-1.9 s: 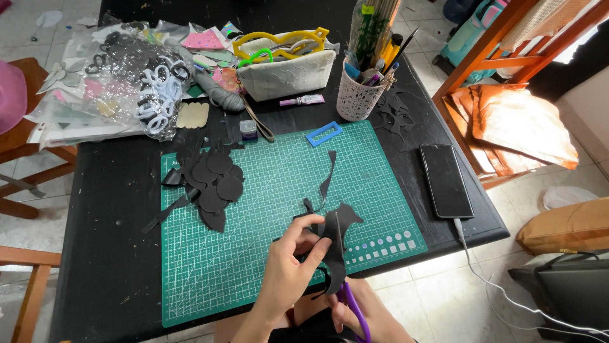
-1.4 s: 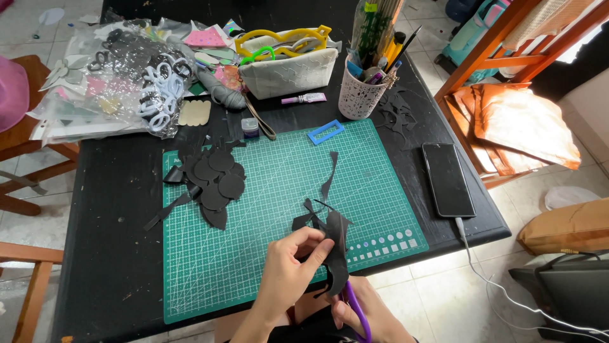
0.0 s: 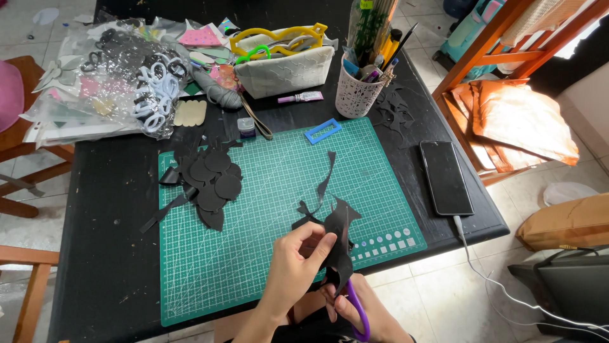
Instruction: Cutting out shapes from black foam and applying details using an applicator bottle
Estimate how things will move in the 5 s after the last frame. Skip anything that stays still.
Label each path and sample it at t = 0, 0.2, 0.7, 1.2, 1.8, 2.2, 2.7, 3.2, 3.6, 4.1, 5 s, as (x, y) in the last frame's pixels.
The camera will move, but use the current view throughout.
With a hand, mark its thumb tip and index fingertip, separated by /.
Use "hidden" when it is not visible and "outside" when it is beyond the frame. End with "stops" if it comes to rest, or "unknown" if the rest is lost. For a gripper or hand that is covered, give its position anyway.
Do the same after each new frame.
purple-handled scissors: (348, 284) (347, 284) (347, 283) (348, 283) (354, 279) (354, 279) (354, 272) (338, 272) (341, 271) (352, 262) (358, 203)
black foam sheet with cutouts: (338, 244) (338, 243) (337, 242) (334, 242) (336, 250) (332, 258) (320, 246) (306, 233) (301, 231) (298, 230) (268, 232)
left hand: (335, 236)/(331, 249) (334, 236)/(333, 248) (334, 238)/(334, 247) (330, 236)/(327, 249) (335, 241)/(335, 252) (333, 244)/(327, 256) (312, 264)/(306, 277) (328, 232)/(328, 242) (321, 230)/(325, 234) (321, 230)/(322, 232) (288, 233)/(281, 255)
right hand: (334, 299)/(332, 300) (335, 297)/(330, 302) (333, 300)/(328, 303) (333, 299)/(330, 304) (344, 301)/(340, 308) (346, 305)/(353, 311) (341, 294)/(349, 303) (321, 291)/(327, 299) (332, 297)/(335, 299) (344, 289)/(356, 289) (354, 214)/(363, 217)

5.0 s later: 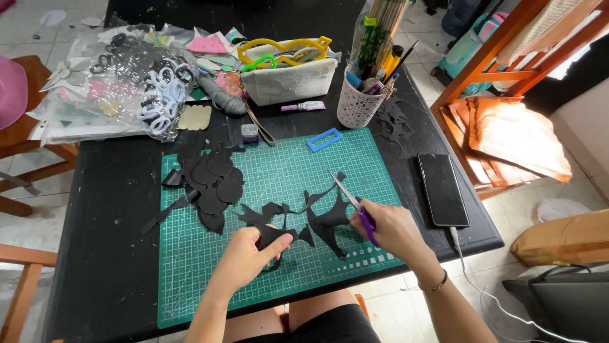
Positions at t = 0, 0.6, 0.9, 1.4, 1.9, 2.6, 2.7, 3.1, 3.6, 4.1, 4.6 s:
purple-handled scissors: (359, 209) (383, 200) (343, 219) (346, 219) (348, 279) (337, 284) stops
black foam sheet with cutouts: (271, 234) (283, 237) (300, 237) (293, 240) (291, 235) (294, 239) (294, 239) (294, 240) (296, 242) (302, 255) (301, 255)
jagged black foam offcut: (328, 221) (350, 198) stops
left hand: (290, 236)/(283, 257) (300, 245)/(285, 261) (316, 245)/(303, 263) (320, 249)/(330, 256) (318, 240)/(324, 231) (325, 243)/(330, 244) (326, 244)/(331, 243) (327, 245)/(330, 246) (327, 246)/(331, 246) (330, 252)/(330, 255) (330, 250)/(330, 256)
right hand: (355, 220)/(364, 223) (373, 216)/(386, 217) (321, 245)/(339, 241) (317, 247)/(338, 242) (341, 308)/(339, 304) (329, 312)/(333, 307) (329, 312)/(335, 309) (328, 312)/(335, 312) (328, 312)/(334, 313) (322, 307)/(316, 315) (321, 305)/(318, 318)

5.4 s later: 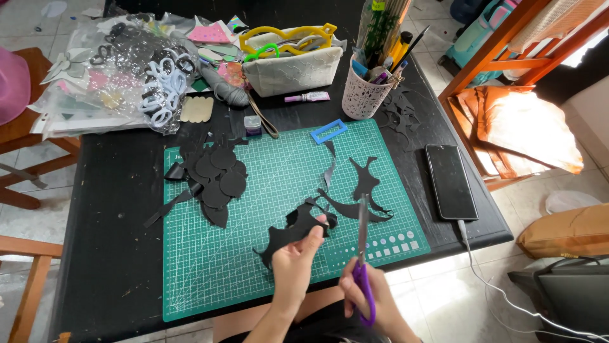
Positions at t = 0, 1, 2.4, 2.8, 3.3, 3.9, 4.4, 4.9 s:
purple-handled scissors: (361, 263) (360, 163) (333, 295) (321, 283) (319, 281) (322, 283) stops
black foam sheet with cutouts: (295, 232) (271, 235) (291, 211) (296, 212) stops
left hand: (321, 232)/(321, 218) (290, 248)/(297, 235) (304, 247)/(291, 210) (307, 251)/(292, 211) (308, 253)/(290, 213) stops
right hand: (338, 279)/(343, 288) (364, 175)/(353, 179) (335, 327)/(332, 323) (312, 314)/(313, 305) (309, 309)/(310, 301) (313, 311)/(316, 309) (317, 314)/(323, 314) (323, 315)/(326, 311)

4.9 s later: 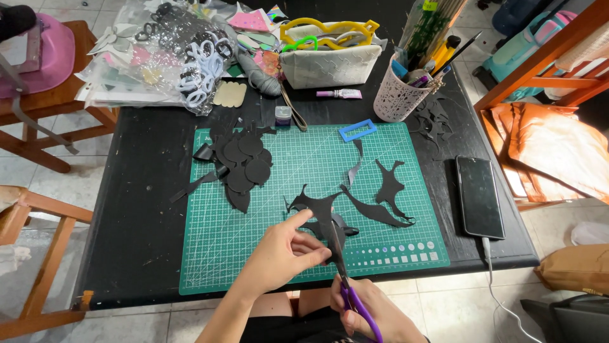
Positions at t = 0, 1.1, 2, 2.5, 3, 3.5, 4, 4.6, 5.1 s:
black foam sheet with cutouts: (322, 212) (322, 217) (320, 217) (320, 218) (325, 220) (325, 221) (327, 224) stops
left hand: (328, 252)/(313, 208) (331, 263)/(328, 230) (329, 249)/(313, 214) (328, 250)/(316, 218) (334, 241)/(329, 248) (334, 240)/(329, 248) (338, 242)/(335, 251) (334, 242)/(329, 252) (336, 247)/(330, 257)
right hand: (344, 313)/(343, 310) (353, 315)/(359, 308) (331, 305)/(338, 308) (329, 307)/(338, 310) (332, 306)/(339, 305) (332, 305)/(339, 305) (338, 303)/(333, 300) (339, 303)/(336, 306) (341, 305)/(339, 304)

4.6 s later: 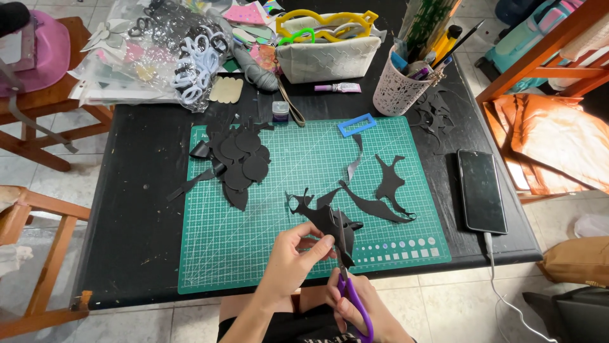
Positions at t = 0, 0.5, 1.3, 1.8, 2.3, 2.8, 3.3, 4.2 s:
purple-handled scissors: (344, 273) (346, 273) (349, 274) (353, 275) (352, 275) (356, 274) (361, 266) (360, 261)
left hand: (334, 239)/(329, 248) (336, 244)/(330, 253) (337, 248)/(331, 257) (336, 248)/(330, 256) (332, 241)/(332, 248) (327, 236)/(328, 240) (320, 242)/(323, 248) (329, 241)/(328, 247)
right hand: (339, 300)/(337, 302) (341, 302)/(339, 301) (346, 304)/(344, 299) (349, 306)/(351, 305) (341, 303)/(349, 304) (355, 308)/(360, 300) (365, 302)/(372, 292) (361, 293)/(368, 289)

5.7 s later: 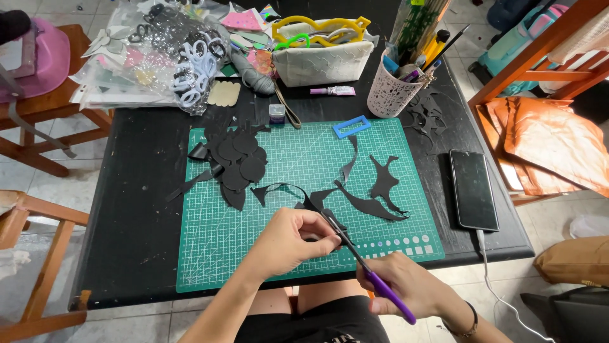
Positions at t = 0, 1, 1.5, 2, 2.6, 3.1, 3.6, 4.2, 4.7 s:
purple-handled scissors: (366, 268) (373, 267) (385, 270) (389, 274) (409, 214) (402, 225) (447, 108) (415, 177) (415, 181)
black foam sheet with cutouts: (317, 210) (317, 210) (317, 210) (317, 210) (317, 210) (317, 210) (317, 210) (314, 230) (307, 229)
small black foam leaf shape: (339, 240) (348, 238) (378, 244) (387, 249) (345, 272) hidden hidden hidden hidden
left hand: (338, 244)/(337, 245) (348, 236)/(349, 238) (375, 242)/(375, 245) (387, 243)/(385, 248) (342, 269)/(343, 273) (242, 153)/(226, 137) (281, 176)/(279, 165) (315, 217)/(308, 213) (307, 261)/(306, 233)
right hand: (370, 310)/(371, 292) (370, 302)/(374, 295) (368, 295)/(366, 300) (366, 288)/(368, 302) (396, 224)/(409, 226) (406, 240)/(408, 231) (420, 126)/(429, 120) (417, 203)/(420, 184) (322, 255)/(330, 229)

